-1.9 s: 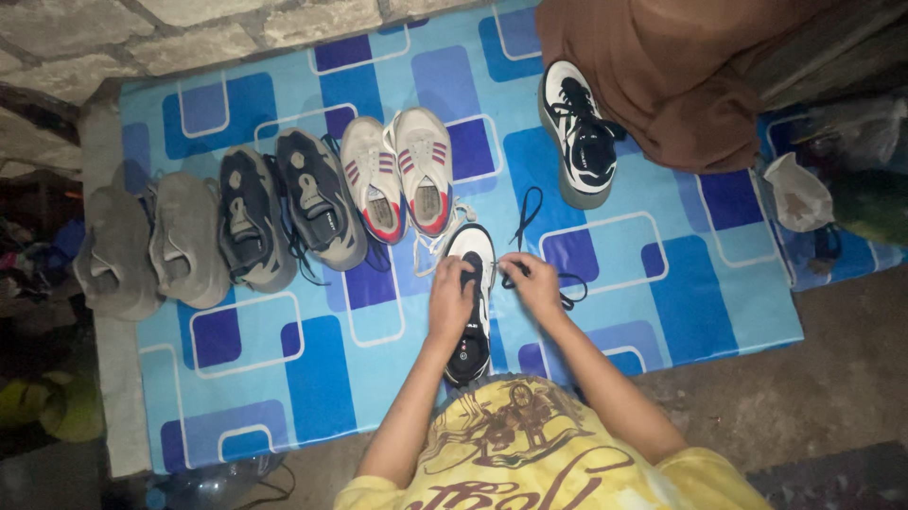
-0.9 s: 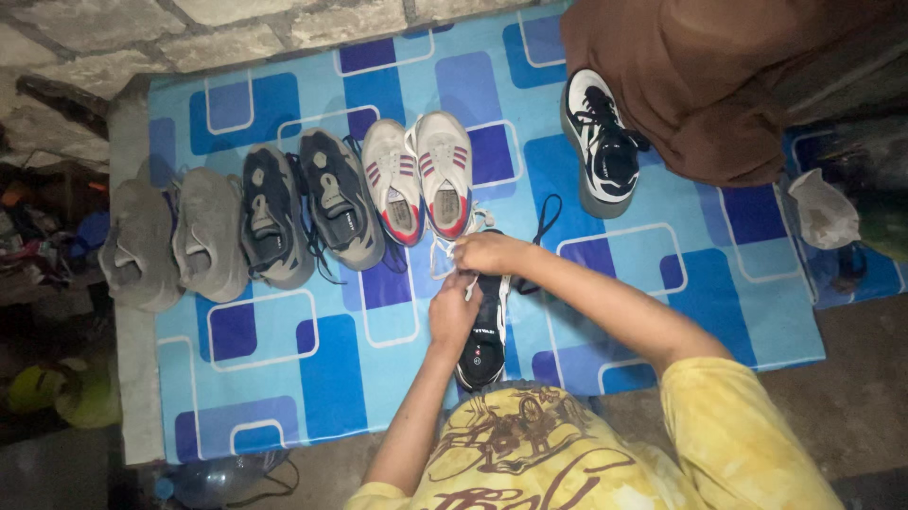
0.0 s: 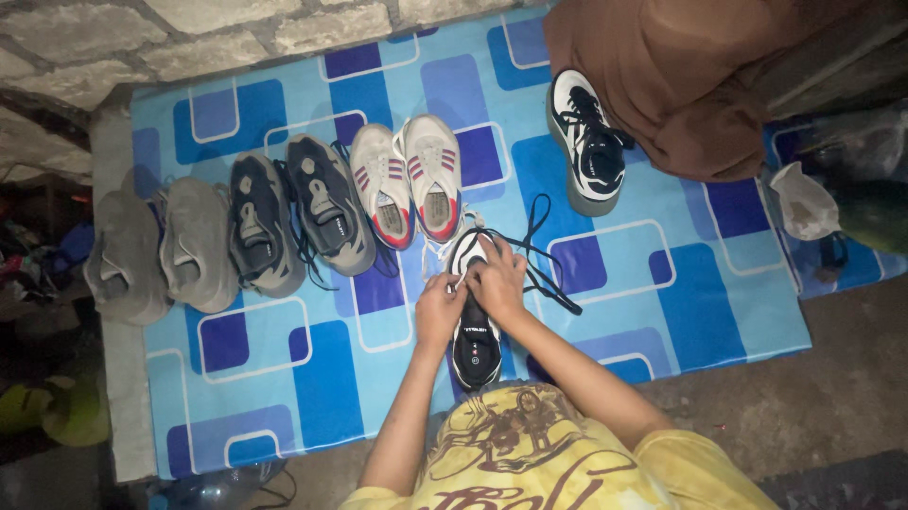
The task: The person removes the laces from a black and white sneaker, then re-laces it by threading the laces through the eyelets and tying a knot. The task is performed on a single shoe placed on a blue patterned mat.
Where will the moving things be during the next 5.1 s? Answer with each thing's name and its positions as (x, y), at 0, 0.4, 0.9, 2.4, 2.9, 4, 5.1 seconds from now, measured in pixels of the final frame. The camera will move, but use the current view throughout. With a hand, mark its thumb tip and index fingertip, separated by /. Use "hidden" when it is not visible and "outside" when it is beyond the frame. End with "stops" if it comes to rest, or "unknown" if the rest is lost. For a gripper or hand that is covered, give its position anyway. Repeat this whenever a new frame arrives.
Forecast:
black shoelace: (532, 255) (531, 256) (525, 298) (524, 328) (558, 319) (416, 296) (392, 302)
left hand: (464, 286)/(457, 279) (463, 285)/(457, 275) (464, 281)/(456, 265) (464, 286)/(463, 267) (465, 286)/(464, 267) (381, 279)/(386, 287) (436, 254)/(435, 252)
right hand: (469, 284)/(472, 279) (481, 310)/(483, 303) (569, 373)/(568, 368) (588, 399)/(593, 401) (729, 372)/(724, 379) (491, 257)/(483, 236) (478, 279)/(477, 268)

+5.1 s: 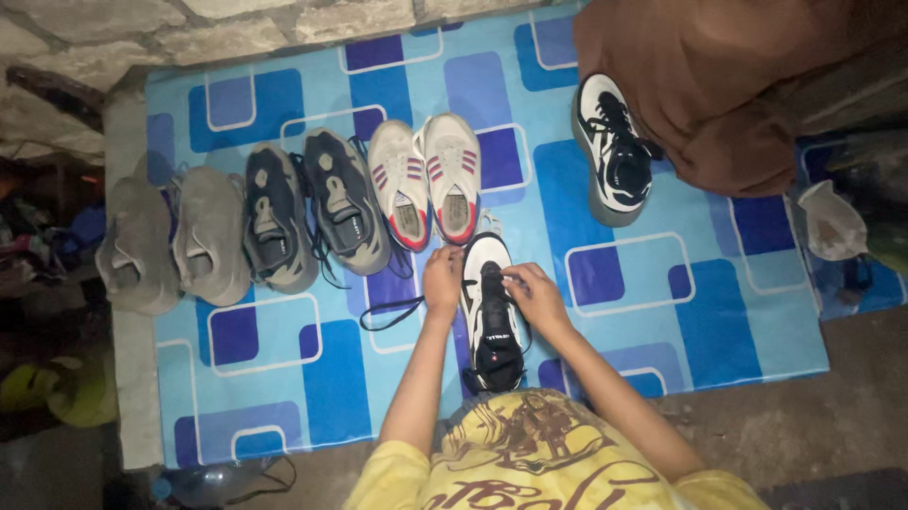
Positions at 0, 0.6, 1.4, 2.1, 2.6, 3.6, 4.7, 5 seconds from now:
black shoelace: (414, 302) (423, 300) (426, 298) (425, 299) (428, 298) (495, 281) (518, 280) (515, 277)
left hand: (460, 253)/(460, 250) (483, 281)/(478, 276) (484, 282)/(480, 278) (489, 285)/(483, 279) (491, 282)/(488, 277) (497, 289)/(496, 277) (506, 297)/(509, 283) (507, 295)/(510, 282)
right hand: (505, 284)/(505, 272) (501, 280)/(502, 275) (499, 279)/(500, 272) (503, 280)/(506, 276) (503, 281)/(506, 277) (552, 276)/(547, 271) (560, 279)/(556, 275) (524, 276)/(523, 272)

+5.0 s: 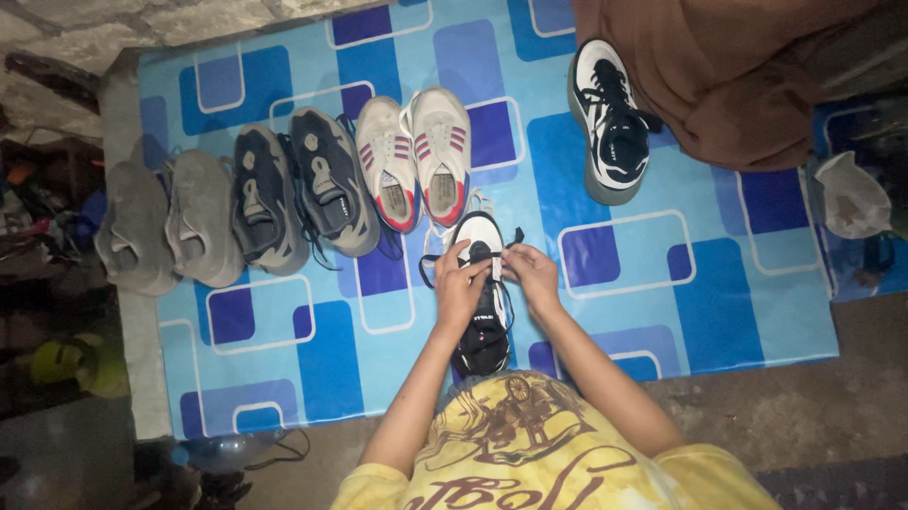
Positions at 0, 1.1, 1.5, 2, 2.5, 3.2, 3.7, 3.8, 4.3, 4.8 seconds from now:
black shoelace: (497, 255) (490, 256) (453, 268) (493, 284) (507, 282) (497, 267) (507, 279) (507, 275) (517, 245) (507, 251)
left hand: (487, 273)/(490, 260) (485, 295)/(478, 293) (460, 323)/(450, 318) (487, 235)/(495, 221) (491, 220)/(495, 216) (452, 271)/(446, 267) (475, 236)/(481, 224) (478, 236)/(482, 224) (474, 229)/(481, 221) (471, 227)/(476, 226)
right hand: (507, 253)/(506, 249) (493, 273)/(516, 243) (493, 287)/(486, 279) (497, 315)/(489, 308) (532, 315)/(518, 313) (520, 257)/(510, 245) (498, 253)/(494, 248) (501, 249)/(498, 247) (543, 241)/(546, 228) (523, 229)/(522, 227)

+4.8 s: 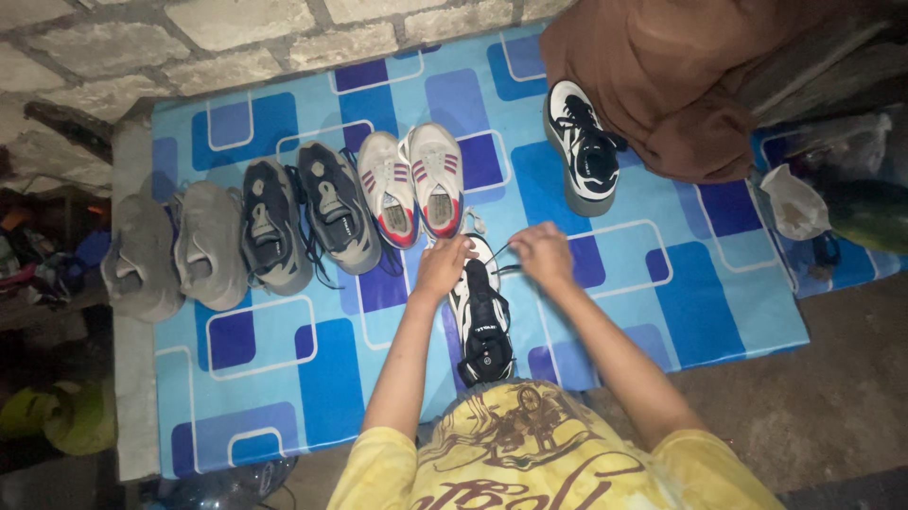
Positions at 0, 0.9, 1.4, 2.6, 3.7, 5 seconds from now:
black shoelace: (499, 266) (503, 271) (498, 271) (516, 312) (449, 298) (460, 294)
left hand: (467, 244)/(470, 246) (473, 252)/(473, 251) (469, 251)/(475, 247) (463, 259)/(467, 247) (431, 321)/(434, 326) (427, 232)/(451, 228)
right hand: (512, 245)/(512, 244) (501, 299)/(503, 302) (502, 301)/(504, 307) (580, 348)/(585, 356) (502, 336)/(526, 330) (501, 244)/(482, 240)

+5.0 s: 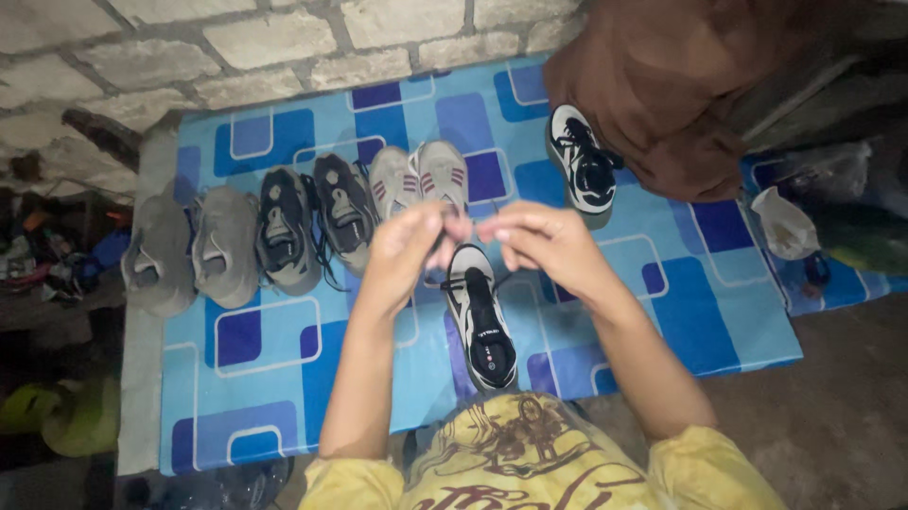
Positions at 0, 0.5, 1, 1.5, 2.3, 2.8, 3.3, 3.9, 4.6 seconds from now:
black and white sneaker: (481, 317) (481, 317) (480, 310) (477, 299) (479, 296) (480, 286) stops
black shoelace: (465, 283) (453, 311) (484, 289) (496, 286) (497, 297) (477, 298) (479, 279) (475, 213) (470, 204)
left hand: (438, 222)/(459, 221) (434, 345)/(416, 360) (464, 266)/(472, 262) (464, 280)/(471, 270) (477, 290)/(468, 270) (469, 331)/(464, 333) (437, 300)/(425, 303) (410, 40)/(431, 48) (433, 59)/(433, 30)
right hand: (504, 240)/(487, 236) (526, 317)/(524, 310) (488, 287)/(488, 284) (500, 295)/(506, 292) (516, 331)/(523, 331) (491, 336)/(500, 335) (532, 266)/(536, 288) (528, 68)/(501, 85) (503, 71)/(505, 56)

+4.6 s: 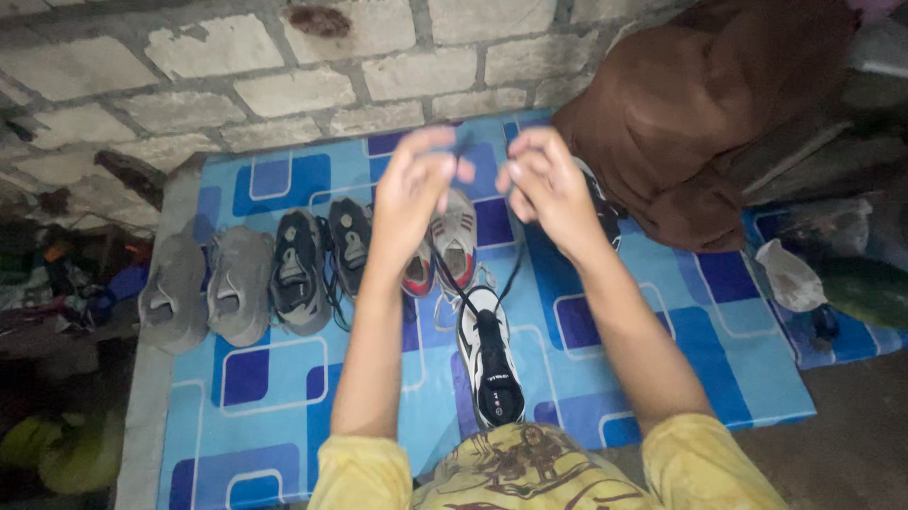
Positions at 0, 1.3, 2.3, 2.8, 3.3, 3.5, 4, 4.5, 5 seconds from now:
black shoelace: (482, 295) (488, 331) (488, 330) (499, 344) (500, 351) (502, 350) (489, 332) (485, 312) (479, 239)
left hand: (450, 164)/(450, 135) (478, 333)/(476, 330) (474, 327)/(475, 324) (487, 315)/(495, 314) (490, 312)/(495, 313) (487, 319)/(491, 307) (386, 341)/(385, 347) (356, 189)/(361, 203) (426, 85)/(424, 74)
right hand: (516, 169)/(517, 155) (495, 335)/(495, 327) (497, 340)/(506, 332) (499, 354)/(511, 357) (503, 378)/(513, 384) (511, 374)/(516, 378) (603, 293)/(595, 305) (558, 173)/(532, 175) (467, 99)/(455, 73)

